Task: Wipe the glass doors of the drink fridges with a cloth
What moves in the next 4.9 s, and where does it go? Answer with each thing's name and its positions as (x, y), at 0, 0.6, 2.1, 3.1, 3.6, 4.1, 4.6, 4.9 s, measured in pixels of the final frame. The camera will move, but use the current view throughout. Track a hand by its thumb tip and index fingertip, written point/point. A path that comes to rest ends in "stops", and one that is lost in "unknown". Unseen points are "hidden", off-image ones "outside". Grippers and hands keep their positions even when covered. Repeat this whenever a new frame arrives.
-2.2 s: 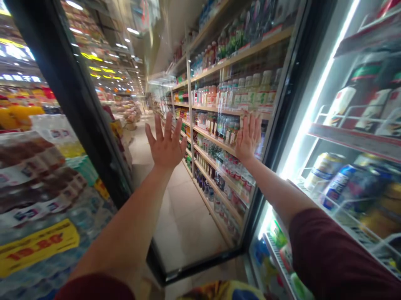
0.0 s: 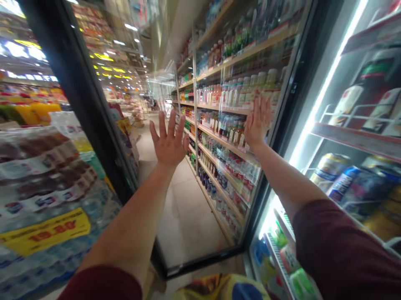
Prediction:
beige patterned cleaning cloth: (260, 112) (229, 105) (222, 127) (220, 135) (202, 122) (193, 139) (195, 152) (211, 127)
left hand: (189, 136)/(184, 117) (189, 136)/(184, 118) (189, 136)/(184, 117) (165, 137)/(156, 118) (164, 138)/(157, 119) (165, 138)/(159, 119) stops
right hand: (251, 115)/(256, 101) (217, 111)/(218, 93) (214, 136)/(207, 123) (211, 146)/(207, 132) (191, 135)/(190, 117) (186, 147)/(181, 133) (189, 159)/(182, 148) (200, 135)/(202, 119)

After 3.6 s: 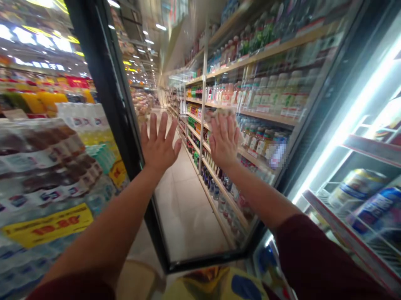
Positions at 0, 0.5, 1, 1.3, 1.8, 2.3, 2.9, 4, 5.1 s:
beige patterned cleaning cloth: (224, 126) (212, 142) (212, 157) (232, 131) (225, 117) (230, 114) (240, 125) (288, 137) (208, 101)
right hand: (211, 138)/(212, 119) (204, 151)/(199, 136) (205, 163)/(198, 151) (220, 139)/(222, 122) (215, 130)/(219, 112) (219, 124)/(225, 107) (229, 132)/(235, 116) (281, 136)/(293, 126) (200, 119)/(199, 100)

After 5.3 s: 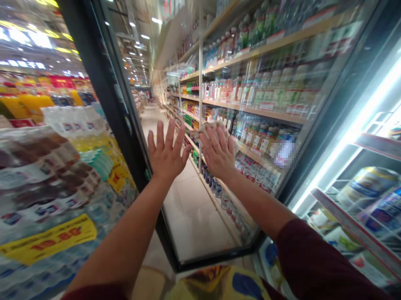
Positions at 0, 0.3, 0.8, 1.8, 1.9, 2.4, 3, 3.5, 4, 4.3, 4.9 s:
beige patterned cleaning cloth: (214, 138) (243, 118) (250, 129) (172, 158) (172, 151) (175, 158) (181, 112) (178, 107) (211, 96) (228, 139) (208, 124)
left hand: (190, 148)/(184, 127) (188, 147)/(183, 126) (189, 147)/(181, 126) (183, 167)/(185, 149) (183, 162)/(181, 141) (192, 165)/(194, 150) (204, 132)/(202, 105) (202, 130)/(200, 103) (238, 119)/(235, 90) (245, 153)/(254, 134) (226, 140)/(229, 117)
right hand: (204, 148)/(201, 130) (232, 130)/(235, 110) (237, 136)/(244, 118) (224, 147)/(226, 129) (224, 147)/(227, 129) (224, 147)/(226, 129) (225, 146)/(228, 128) (237, 147)/(233, 132) (248, 150)/(247, 136) stops

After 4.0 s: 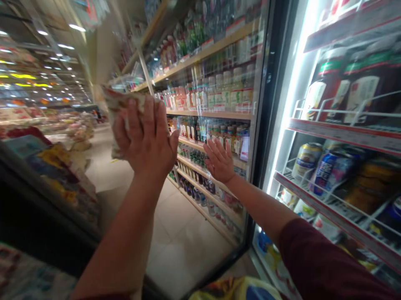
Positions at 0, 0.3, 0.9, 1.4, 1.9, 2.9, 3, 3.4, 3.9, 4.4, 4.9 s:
beige patterned cleaning cloth: (132, 119) (179, 157) (146, 149) (86, 170) (66, 180) (145, 146) (121, 139) (64, 166) (85, 175) (69, 139) (111, 124)
left hand: (180, 136)/(164, 106) (204, 166)/(204, 146) (178, 159)/(170, 136) (139, 175)/(109, 152) (126, 180)/(81, 155) (181, 154)/(170, 129) (166, 147)/(146, 120) (126, 170)/(94, 147) (134, 176)/(106, 156) (131, 146)/(93, 119) (164, 138)/(143, 107)

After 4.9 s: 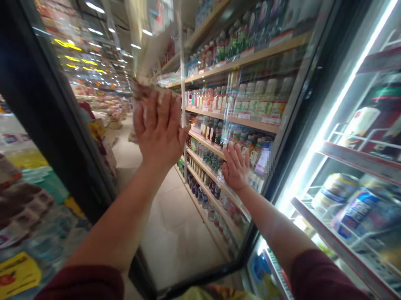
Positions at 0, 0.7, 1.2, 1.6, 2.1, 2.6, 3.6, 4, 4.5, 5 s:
beige patterned cleaning cloth: (154, 111) (167, 146) (171, 165) (175, 143) (199, 157) (203, 184) (211, 159) (201, 159) (224, 150) (256, 152)
left hand: (192, 133)/(182, 101) (197, 161)/(194, 136) (194, 172)/(192, 150) (203, 155)/(198, 132) (201, 174)/(197, 137) (170, 154)/(156, 128) stops
right hand: (225, 164)/(224, 150) (225, 164)/(224, 149) (226, 165)/(225, 150) (226, 165)/(224, 150) (201, 169)/(207, 146) (190, 194)/(184, 182) (196, 167)/(203, 148) (186, 167)/(191, 145) (207, 158)/(216, 138) (246, 150)/(259, 133)

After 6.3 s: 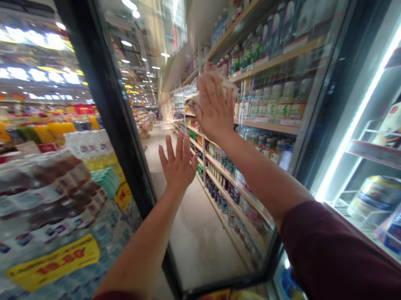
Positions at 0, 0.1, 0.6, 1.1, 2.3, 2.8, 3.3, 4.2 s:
beige patterned cleaning cloth: (215, 90) (202, 87) (206, 79) (214, 35) (194, 63) (278, 49) (237, 81) (244, 100)
right hand: (198, 104)/(198, 78) (185, 106)/(177, 81) (194, 96)/(185, 70) (194, 53)/(198, 15) (183, 89)/(171, 53) (262, 52)/(272, 21) (224, 106)/(213, 79) (231, 122)/(225, 96)

